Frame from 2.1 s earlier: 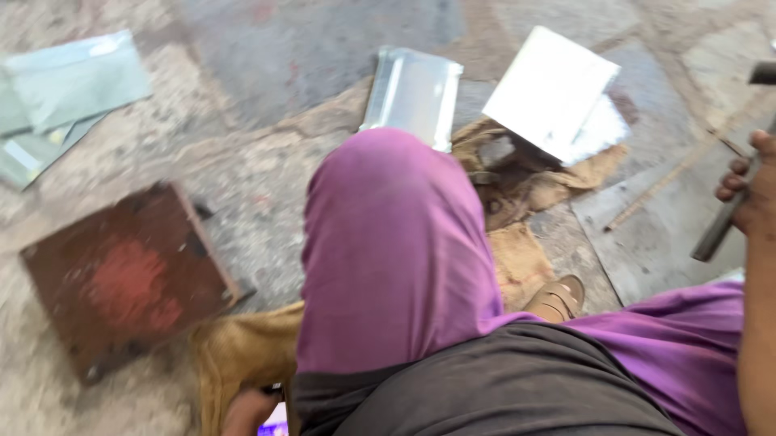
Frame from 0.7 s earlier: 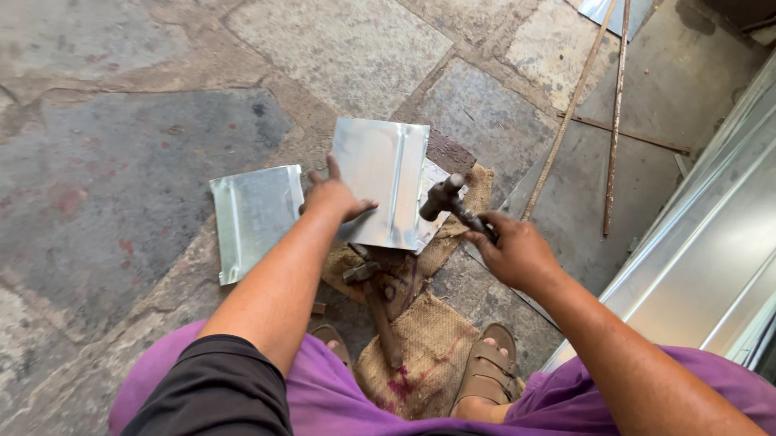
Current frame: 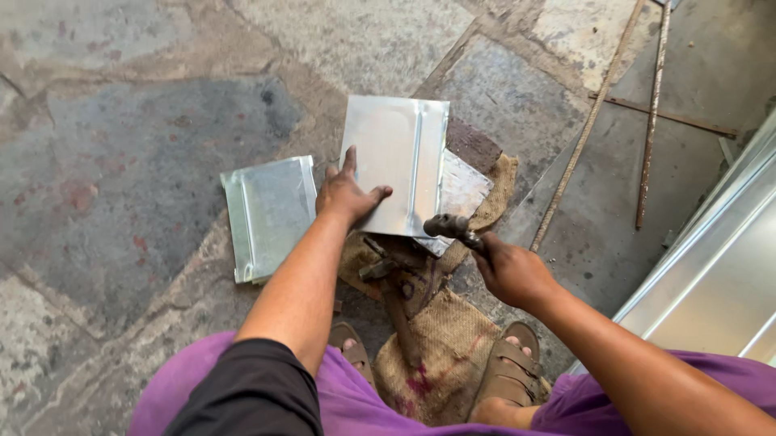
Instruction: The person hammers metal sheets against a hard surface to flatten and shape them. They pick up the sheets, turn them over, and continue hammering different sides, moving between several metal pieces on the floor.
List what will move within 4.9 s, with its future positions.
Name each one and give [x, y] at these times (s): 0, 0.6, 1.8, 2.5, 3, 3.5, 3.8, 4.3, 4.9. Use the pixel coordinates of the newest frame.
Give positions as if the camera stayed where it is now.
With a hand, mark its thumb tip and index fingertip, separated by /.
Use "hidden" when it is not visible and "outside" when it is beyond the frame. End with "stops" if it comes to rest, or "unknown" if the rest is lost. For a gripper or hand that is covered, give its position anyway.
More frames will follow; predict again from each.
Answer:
ball-peen hammer: [463, 235] [465, 227] [458, 212] [480, 173] [458, 191] [451, 208] [612, 144] [521, 132] [552, 112]
shiny ridged metal sheet: [393, 166] [391, 173] [389, 177] [386, 174] [386, 179] [388, 183] stops
left hand: [393, 191]/[346, 145] [391, 190]/[346, 150] [390, 189]/[348, 149] [383, 191]/[344, 154] [382, 196]/[346, 157] [381, 199]/[346, 159] [382, 202]/[348, 162] stops
right hand: [473, 252]/[480, 247] [477, 245]/[483, 239] [473, 234]/[476, 232] [484, 207]/[488, 209] [473, 219]/[475, 220] [460, 224]/[470, 221] [550, 190]/[543, 191] [508, 179]/[508, 175] [522, 159]/[525, 162]

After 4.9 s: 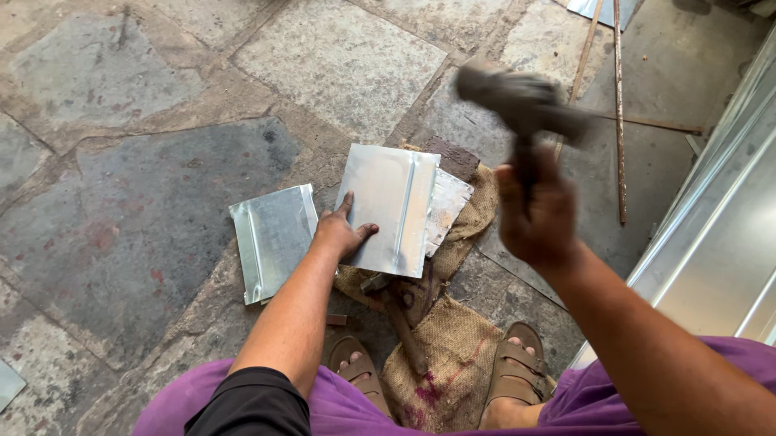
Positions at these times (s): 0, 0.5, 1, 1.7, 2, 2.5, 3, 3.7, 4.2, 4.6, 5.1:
ball-peen hammer: [524, 127] [473, 152] [453, 186] [506, 120] [460, 200] [506, 187] [542, 158] [486, 180] [560, 156] [505, 103] [468, 151]
shiny ridged metal sheet: [387, 210] [386, 212] [382, 213] [386, 216] [384, 215] [383, 220] [382, 223] [383, 223] [382, 228] stops
left hand: [379, 230]/[348, 192] [378, 232]/[346, 193] [378, 234]/[347, 193] [377, 239]/[348, 197] [377, 238]/[348, 196] [376, 242]/[347, 200] [375, 245]/[347, 202] [376, 246]/[349, 203] [376, 250]/[349, 204] stops
right hand: [501, 175]/[505, 177] [480, 192]/[480, 194] [468, 218]/[466, 217] [497, 171]/[501, 172] [468, 214]/[461, 198] [485, 197]/[482, 200] [497, 179]/[500, 180] [477, 193]/[475, 186] [521, 168]/[521, 166] [503, 155]/[506, 159] [470, 186]/[473, 195]

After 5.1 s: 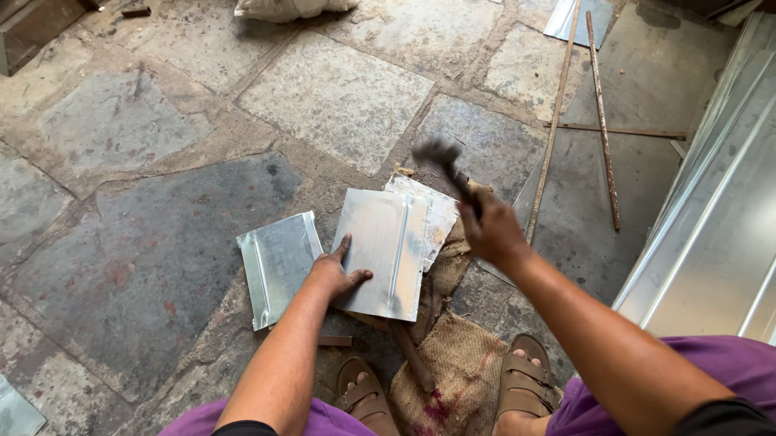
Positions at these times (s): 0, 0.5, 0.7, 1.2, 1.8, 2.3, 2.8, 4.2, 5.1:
ball-peen hammer: [455, 176] [448, 200] [480, 119] [484, 125] [467, 165] [460, 178] [448, 217] [448, 245] [533, 188]
shiny ridged metal sheet: [378, 254] [377, 257] [378, 254] [376, 258] [376, 256] [381, 248] [381, 234] [367, 206] [391, 231]
left hand: [373, 276]/[347, 231] [372, 277]/[345, 231] [372, 278]/[345, 233] [371, 282]/[344, 235] [370, 279]/[342, 233] [374, 271]/[346, 229] [377, 254]/[344, 220] [369, 224]/[321, 202] [344, 227]/[348, 212]
right hand: [459, 208]/[463, 217] [457, 226]/[459, 233] [474, 167]/[478, 171] [478, 167]/[479, 176] [471, 205]/[477, 209] [465, 211]/[473, 208] [465, 241]/[471, 246] [470, 271]/[479, 264] [519, 204]/[523, 215]

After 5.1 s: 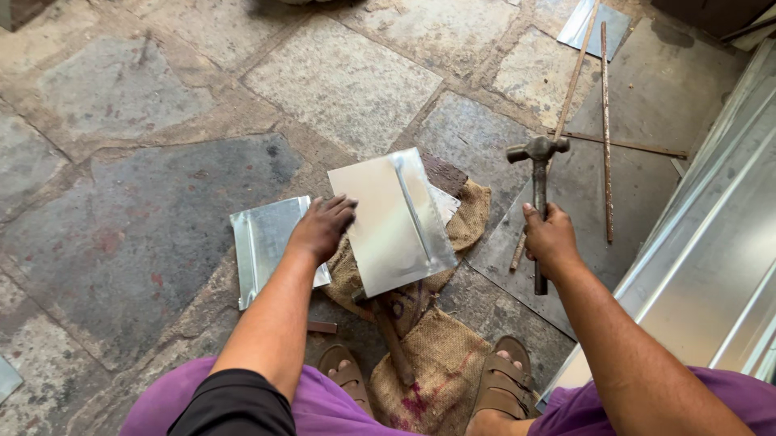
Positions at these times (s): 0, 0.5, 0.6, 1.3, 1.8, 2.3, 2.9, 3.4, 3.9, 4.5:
ball-peen hammer: [540, 188] [552, 138] [547, 124] [444, 191] [452, 170] [441, 200] [452, 180] [458, 195] [452, 214] [457, 216]
shiny ridged metal sheet: [392, 220] [387, 225] [374, 219] [372, 223] [375, 226] [377, 235] [378, 233] [377, 241] [376, 241] [376, 250]
left hand: [345, 213]/[350, 198] [356, 223]/[338, 224] [342, 213]/[320, 215] [356, 218]/[312, 211] [357, 224]/[313, 213] [360, 229]/[320, 216] [360, 232]/[321, 217] [360, 232]/[319, 213] [359, 233]/[327, 217] [360, 236]/[328, 219]
right hand: [524, 203]/[527, 215] [524, 176]/[531, 186] [527, 165]/[545, 154] [455, 223]/[457, 202] [464, 207]/[464, 191] [454, 230]/[450, 219] [463, 211]/[463, 204] [468, 219]/[466, 205] [460, 230]/[457, 218] [467, 237]/[467, 225]

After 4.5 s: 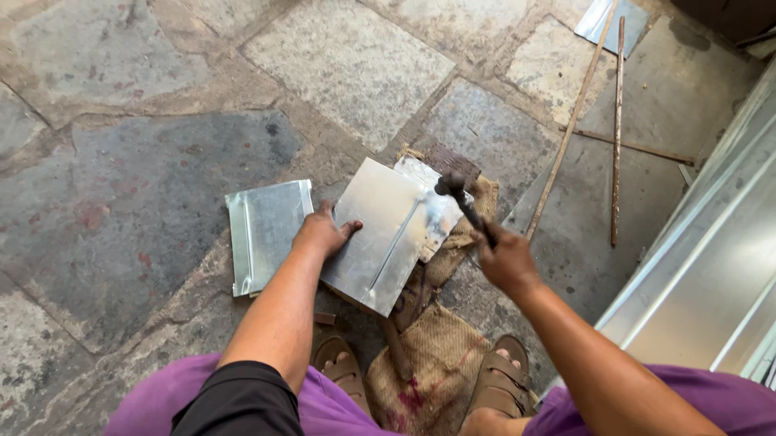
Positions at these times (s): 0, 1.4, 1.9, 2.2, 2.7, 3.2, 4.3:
ball-peen hammer: [466, 207] [456, 215] [488, 160] [533, 189] [455, 219] [490, 213] [465, 216]
shiny ridged metal sheet: [376, 236] [386, 213] [384, 212] [383, 210] [380, 208] [322, 179] outside
left hand: [361, 220]/[327, 200] [370, 207]/[330, 190] [365, 205]/[327, 194] [367, 204]/[325, 194] [362, 200]/[323, 188] [256, 193]/[246, 180] [245, 212]/[221, 213]
right hand: [475, 231]/[475, 218] [467, 240]/[467, 229] [499, 198]/[492, 191] [508, 210]/[501, 196] [472, 246]/[476, 239] [486, 225]/[491, 238] [463, 236]/[469, 237]

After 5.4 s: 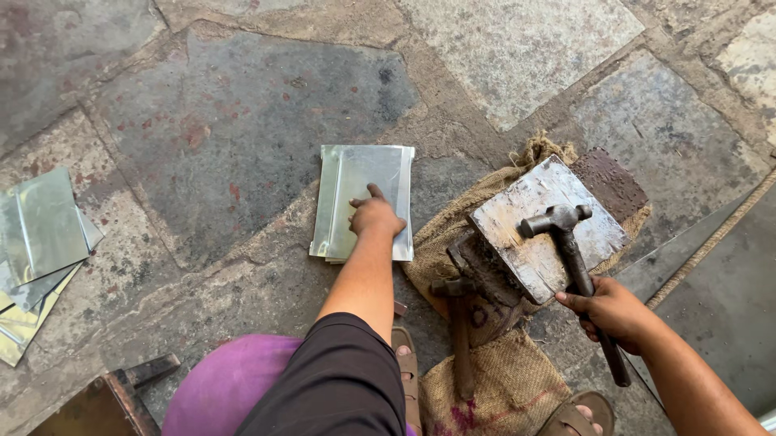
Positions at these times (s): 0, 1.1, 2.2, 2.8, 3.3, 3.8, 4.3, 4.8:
ball-peen hammer: [571, 260] [762, 241] [636, 256] [635, 262] [605, 276] [602, 272] outside outside
shiny ridged metal sheet: [364, 201] [461, 195] [528, 181] [531, 183] [536, 194] [538, 197] [535, 203] [534, 209]
left hand: [400, 221]/[365, 181] [393, 170]/[404, 149] [502, 172]/[463, 150] [504, 168]/[466, 151] [508, 173]/[472, 154] [512, 175]/[473, 154] [513, 179]/[472, 155] [513, 182]/[473, 157]
right hand: [556, 296]/[578, 301] [722, 299]/[719, 283] [646, 317]/[649, 303] [640, 322]/[644, 315] [623, 325]/[630, 313] [630, 329]/[628, 308] [689, 327]/[702, 314] outside

